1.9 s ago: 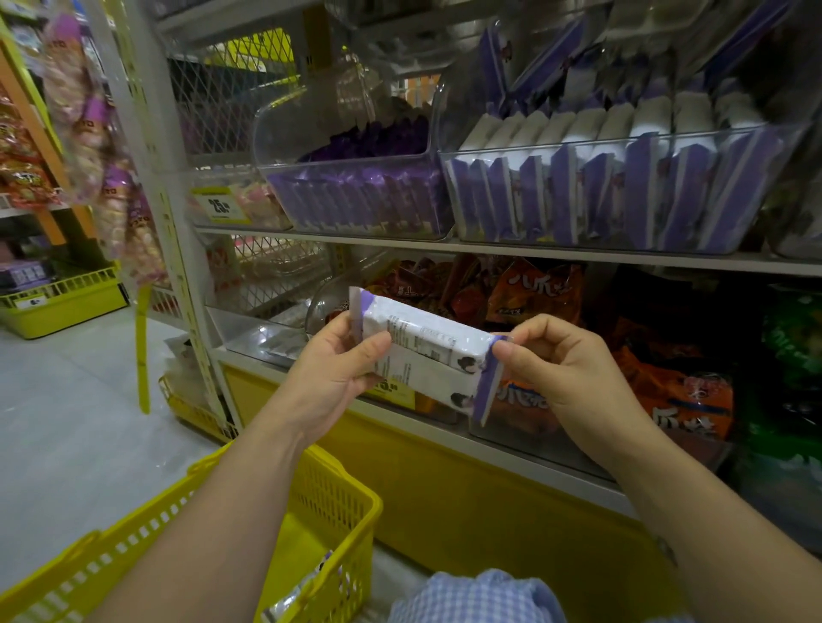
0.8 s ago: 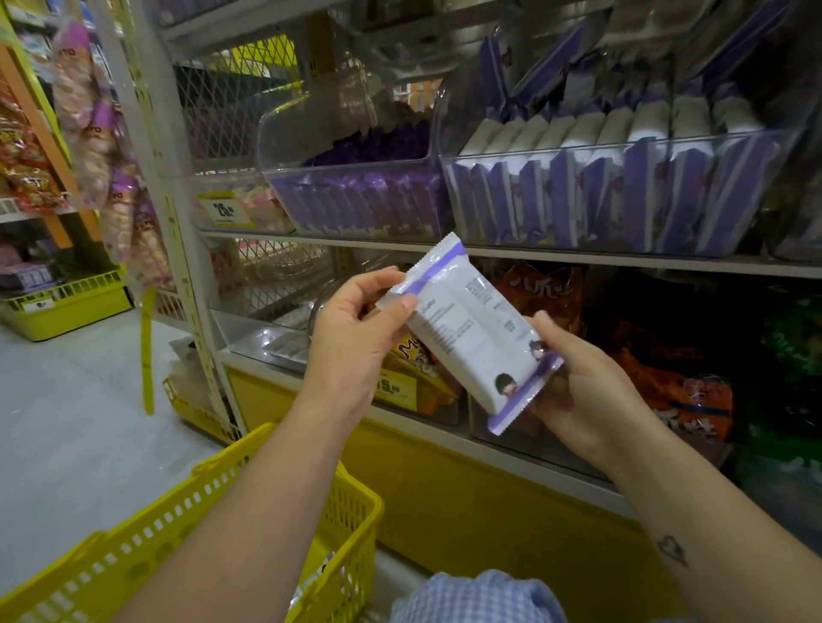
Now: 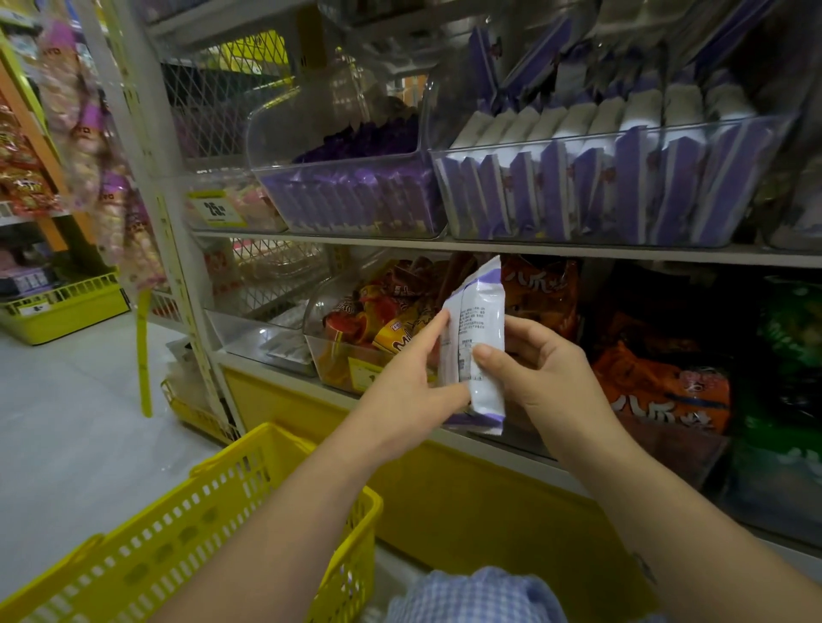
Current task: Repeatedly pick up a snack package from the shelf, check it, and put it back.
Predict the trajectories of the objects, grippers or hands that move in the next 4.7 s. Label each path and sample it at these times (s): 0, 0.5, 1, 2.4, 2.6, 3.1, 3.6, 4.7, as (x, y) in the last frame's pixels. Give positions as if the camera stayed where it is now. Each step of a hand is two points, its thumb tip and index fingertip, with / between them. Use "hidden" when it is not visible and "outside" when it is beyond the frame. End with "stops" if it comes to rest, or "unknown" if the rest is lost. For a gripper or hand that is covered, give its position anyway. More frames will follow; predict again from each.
white and purple seaweed roll packet: (473, 347) (463, 356) (469, 349) outside outside (529, 21) (550, 27) (566, 23)
left hand: (467, 392)/(451, 299) (444, 355)/(422, 299) (445, 309)/(437, 299) (500, 15)/outside (478, 2)/outside (528, 4)/outside (558, 14)/outside (566, 55)/outside
right hand: (471, 349)/(481, 315) (464, 363)/(467, 329) (487, 361)/(470, 322) (588, 36)/(572, 51) (572, 17)/(531, 30) (550, 48)/(534, 41) (570, 72)/(577, 79) (588, 73)/(595, 81)

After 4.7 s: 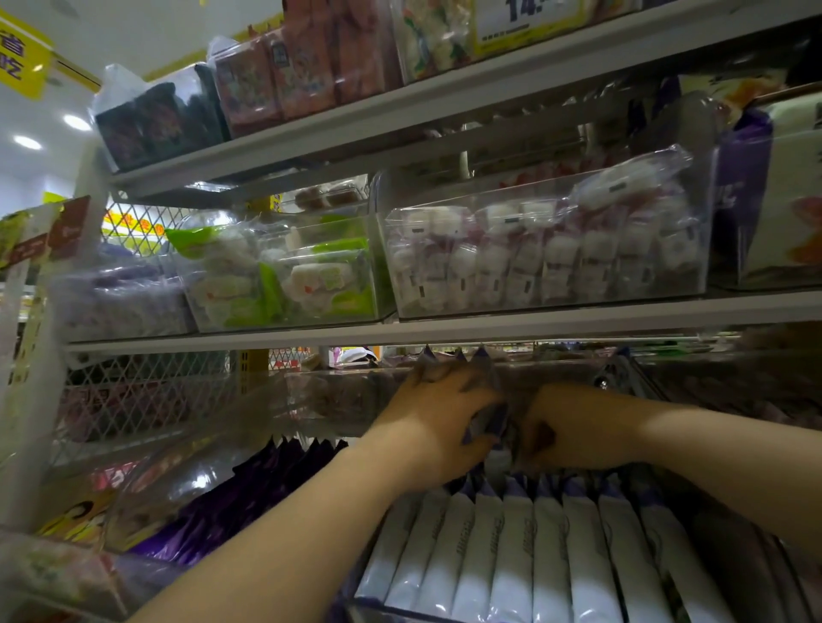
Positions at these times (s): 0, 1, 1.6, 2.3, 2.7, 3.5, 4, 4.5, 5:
white and purple seaweed roll packet: hidden (546, 422) outside outside outside outside outside outside outside
left hand: (490, 436)/(508, 387) (483, 442)/(513, 394) outside outside outside outside outside outside outside
right hand: (516, 457)/(523, 459) (587, 371)/(584, 389) outside outside outside outside outside outside outside

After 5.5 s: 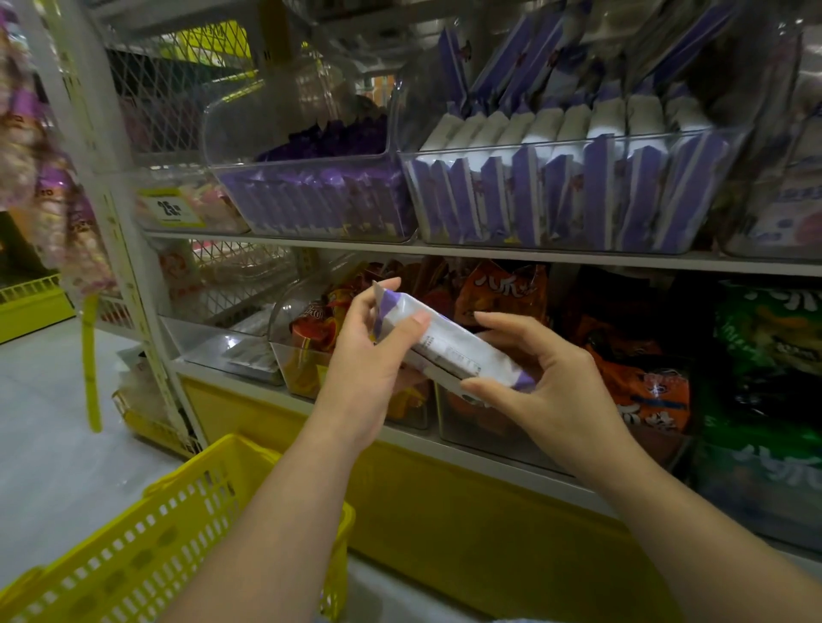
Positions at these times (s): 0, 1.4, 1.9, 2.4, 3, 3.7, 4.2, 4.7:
white and purple seaweed roll packet: (450, 343) (438, 310) (442, 315) (466, 280) (552, 236) outside outside (551, 32)
left hand: (424, 316)/(407, 281) (447, 342)/(399, 293) (410, 320)/(430, 308) (464, 340)/(425, 262) (538, 370)/(535, 275) (609, 79)/outside (543, 59)/outside (499, 71)/(523, 17)
right hand: (457, 382)/(473, 310) (493, 358)/(501, 361) (514, 362)/(522, 364) (520, 336)/(521, 318) (550, 278)/(517, 239) outside outside (535, 19)/(552, 15)

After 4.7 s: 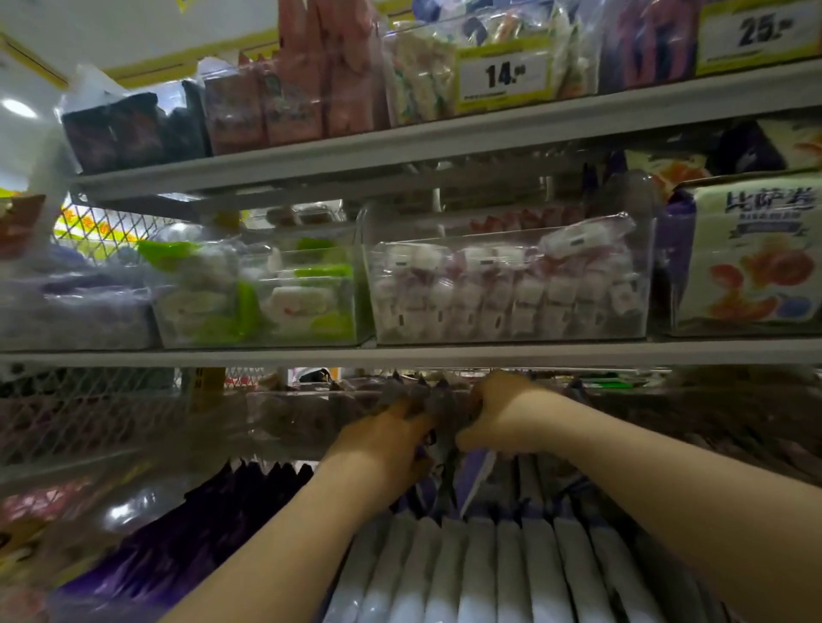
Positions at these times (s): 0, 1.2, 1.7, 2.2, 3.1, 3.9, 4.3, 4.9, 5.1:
white and purple seaweed roll packet: (470, 450) (436, 439) hidden hidden hidden hidden hidden hidden hidden
white and purple seaweed roll packet: hidden hidden hidden hidden (555, 444) outside outside outside outside
left hand: (424, 456)/(442, 409) (424, 457)/(445, 413) (431, 489)/(454, 433) (459, 508)/(478, 485) (475, 497)/(514, 467) outside outside outside outside
right hand: (455, 437)/(470, 435) (448, 480)/(447, 479) (524, 474)/(523, 475) (499, 496)/(507, 489) (567, 408)/(576, 408) outside outside outside outside

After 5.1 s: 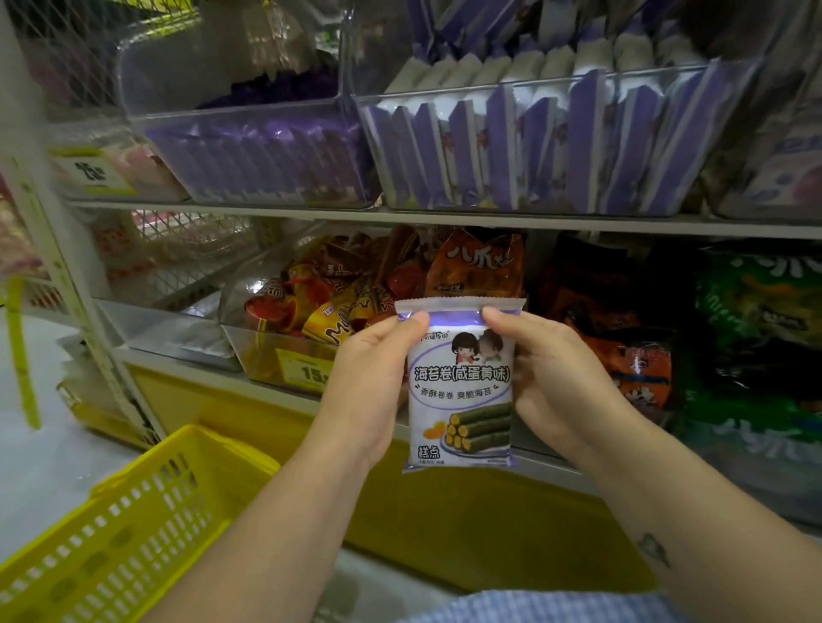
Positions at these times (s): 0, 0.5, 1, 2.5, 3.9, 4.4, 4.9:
white and purple seaweed roll packet: (460, 384) (453, 385) (458, 338) (444, 344) (382, 311) (400, 297) (449, 304)
left hand: (427, 315)/(451, 328) (403, 295)/(440, 310) (416, 317)/(445, 317) (449, 375)/(466, 296) (362, 277)/(346, 242) (395, 297)/(323, 245) (451, 362)/(414, 277)
right hand: (477, 311)/(454, 321) (492, 292)/(443, 312) (481, 334)/(440, 343) (442, 386)/(442, 284) (431, 379)/(445, 337) (470, 335)/(471, 336) (504, 286)/(428, 295)

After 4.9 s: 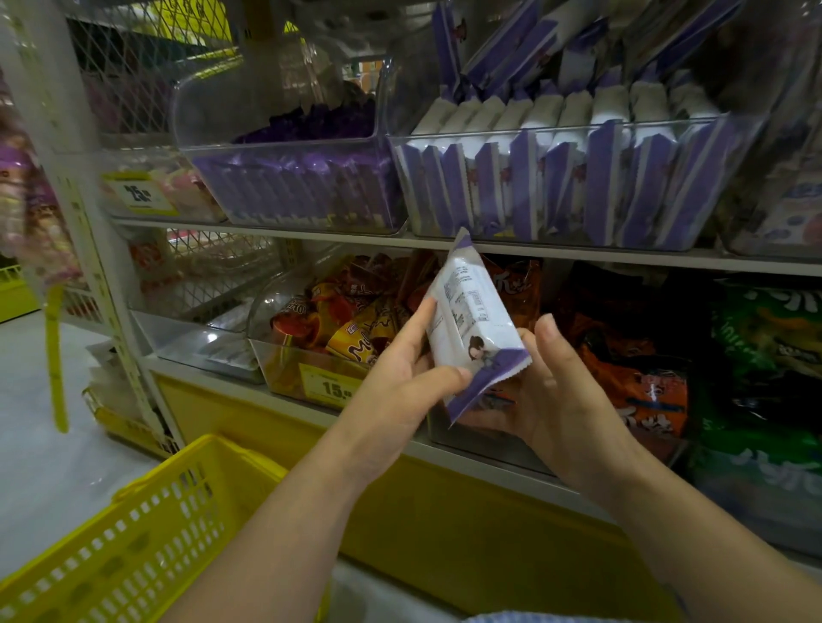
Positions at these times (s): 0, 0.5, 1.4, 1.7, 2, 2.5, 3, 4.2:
white and purple seaweed roll packet: (471, 328) (498, 338) (488, 356) (479, 364) (475, 384) (478, 382) (494, 246) outside
left hand: (472, 383)/(436, 300) (476, 402)/(473, 307) (451, 383)/(457, 320) (446, 363)/(453, 333) (450, 353)/(442, 365) (465, 334)/(451, 359) (473, 294)/(445, 170) (564, 24)/outside
right hand: (526, 315)/(451, 319) (482, 355)/(460, 322) (459, 388)/(443, 344) (461, 409)/(440, 348) (462, 437)/(437, 353) (473, 427)/(446, 335) (527, 281)/(590, 170) outside

